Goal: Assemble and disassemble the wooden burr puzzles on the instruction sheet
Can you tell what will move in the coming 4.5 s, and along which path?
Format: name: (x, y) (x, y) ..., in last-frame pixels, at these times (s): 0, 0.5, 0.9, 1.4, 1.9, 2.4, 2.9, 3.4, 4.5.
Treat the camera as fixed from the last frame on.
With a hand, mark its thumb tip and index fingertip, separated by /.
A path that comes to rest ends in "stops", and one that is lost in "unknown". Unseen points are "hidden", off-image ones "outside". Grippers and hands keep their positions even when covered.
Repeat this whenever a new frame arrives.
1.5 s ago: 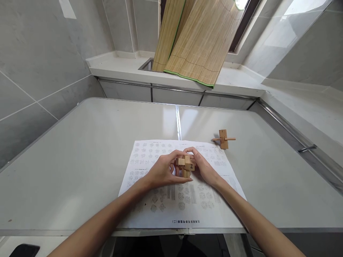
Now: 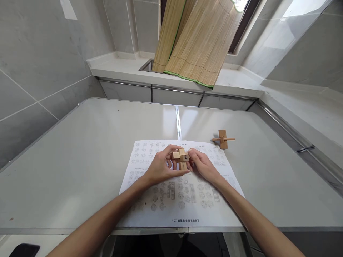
light wooden block burr puzzle: (182, 158) (182, 158) (182, 158) (182, 158) (183, 159) (183, 159) (183, 160) (195, 141) (209, 139)
left hand: (191, 173)/(183, 153) (190, 173)/(183, 153) (190, 172)/(183, 152) (191, 172)/(184, 151) (190, 172)/(185, 152) (190, 173)/(185, 152) (188, 172)/(187, 152) (184, 159)/(178, 144) (183, 156)/(179, 149)
right hand: (189, 150)/(191, 164) (188, 150)/(191, 165) (188, 151)/(190, 164) (188, 151)/(190, 164) (189, 150)/(194, 172) (189, 151)/(190, 170) (188, 153)/(191, 170) (197, 141)/(196, 151) (210, 138)/(211, 142)

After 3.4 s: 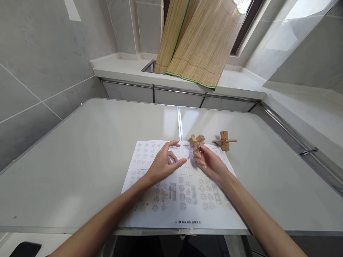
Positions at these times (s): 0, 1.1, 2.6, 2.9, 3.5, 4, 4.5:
light wooden block burr puzzle: (197, 142) (211, 141) stops
left hand: (187, 160)/(180, 144) (185, 156)/(181, 150) (160, 141)/(159, 140) (160, 141)/(159, 141) (161, 140)/(159, 144) stops
right hand: (199, 142)/(198, 152) (212, 139)/(213, 144) (191, 150)/(192, 157) (191, 150)/(192, 157) (191, 150)/(192, 157) (192, 150)/(193, 157) (194, 149)/(194, 155)

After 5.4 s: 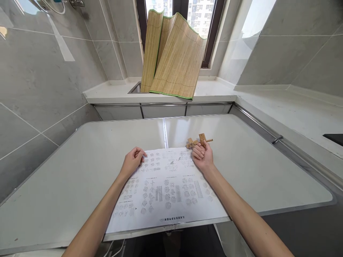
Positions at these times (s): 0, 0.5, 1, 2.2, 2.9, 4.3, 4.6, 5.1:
brown flat-slat wooden cross puzzle: (204, 141) (209, 138) (176, 145) (164, 165) (166, 167) (161, 162) stops
left hand: (144, 153)/(144, 157) (144, 151)/(144, 155) (159, 160)/(157, 158) (170, 181)/(166, 152) (171, 187)/(167, 154) (169, 174)/(159, 152) (168, 175)/(159, 154) (168, 176)/(161, 153)
right hand: (202, 137)/(202, 147) (204, 134)/(201, 142) (172, 154)/(175, 162) (167, 171)/(171, 178) (170, 174)/(174, 182) (169, 158)/(168, 161) (168, 164)/(169, 167) (168, 167)/(168, 170)

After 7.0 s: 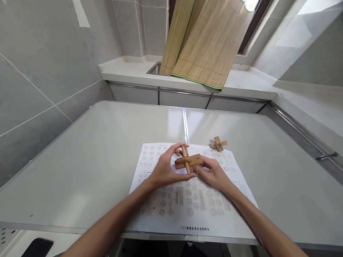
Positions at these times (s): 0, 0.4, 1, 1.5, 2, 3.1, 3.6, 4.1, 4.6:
brown flat-slat wooden cross puzzle: (188, 161) (188, 163) (184, 154) (180, 149) (184, 158) (186, 161) (185, 160) (191, 154) (190, 161)
left hand: (195, 177)/(188, 147) (189, 169)/(191, 148) (191, 167)/(179, 142) (173, 143)/(181, 145) (182, 152)/(189, 155) (186, 159)/(196, 154) (182, 154)/(191, 155) (168, 141)/(173, 140) (191, 167)/(191, 166)
right hand: (192, 165)/(189, 166) (197, 157)/(195, 164) (206, 148)/(204, 157) (195, 155)/(195, 156) (194, 161)/(190, 151) (192, 166)/(189, 159) (193, 165)/(191, 161) (198, 156)/(195, 153) (200, 152)/(195, 149)

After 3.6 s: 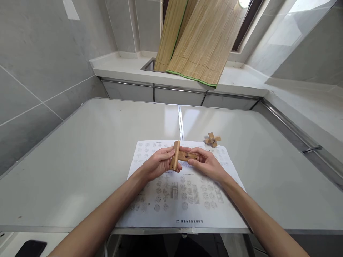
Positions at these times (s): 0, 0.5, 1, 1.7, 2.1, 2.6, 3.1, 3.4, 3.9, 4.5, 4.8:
light wooden block burr puzzle: (212, 140) (212, 140) (212, 140) (212, 140) (212, 140) (212, 140) (212, 140) (211, 139) (210, 140) (184, 153) (185, 154)
brown flat-slat wooden cross puzzle: (177, 156) (184, 150) (183, 157) (183, 166) (169, 148) (154, 143) (152, 142) (147, 143) stops
left hand: (176, 151)/(185, 152) (161, 138)/(167, 137) (185, 163)/(186, 162) (188, 180)/(188, 154) (174, 156)/(169, 143) (161, 146)/(149, 135) (158, 144)/(148, 133) (173, 152)/(172, 141) (182, 163)/(184, 155) (187, 156)/(187, 158) (188, 162)/(185, 147)
right hand: (187, 161)/(186, 158) (191, 152)/(189, 150) (194, 149)/(189, 146) (190, 153)/(184, 149) (192, 152)/(190, 147) (197, 147)/(195, 148) (211, 140)/(211, 140) (213, 140)/(213, 138) (208, 140)/(209, 140) (191, 162)/(189, 165) (195, 157)/(191, 153)

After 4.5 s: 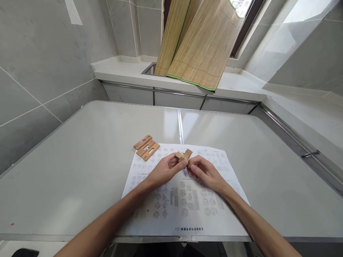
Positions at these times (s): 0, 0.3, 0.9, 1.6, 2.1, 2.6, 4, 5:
light wooden block burr puzzle: (184, 157) (186, 158) (188, 163) (190, 168) (189, 164) (188, 163) (186, 156) (184, 164)
left hand: (188, 160)/(188, 162) (189, 167)/(186, 151) (191, 177)/(189, 155) (192, 183)/(191, 156) (194, 179)/(188, 153) (194, 176)/(186, 153) (184, 163)/(179, 148) (188, 175)/(188, 158)
right hand: (192, 166)/(190, 169) (196, 162)/(192, 157) (188, 172)/(191, 178) (189, 178)/(194, 185) (189, 169)/(189, 168) (189, 169)/(186, 163) (190, 155)/(188, 155) (195, 157)/(201, 163)

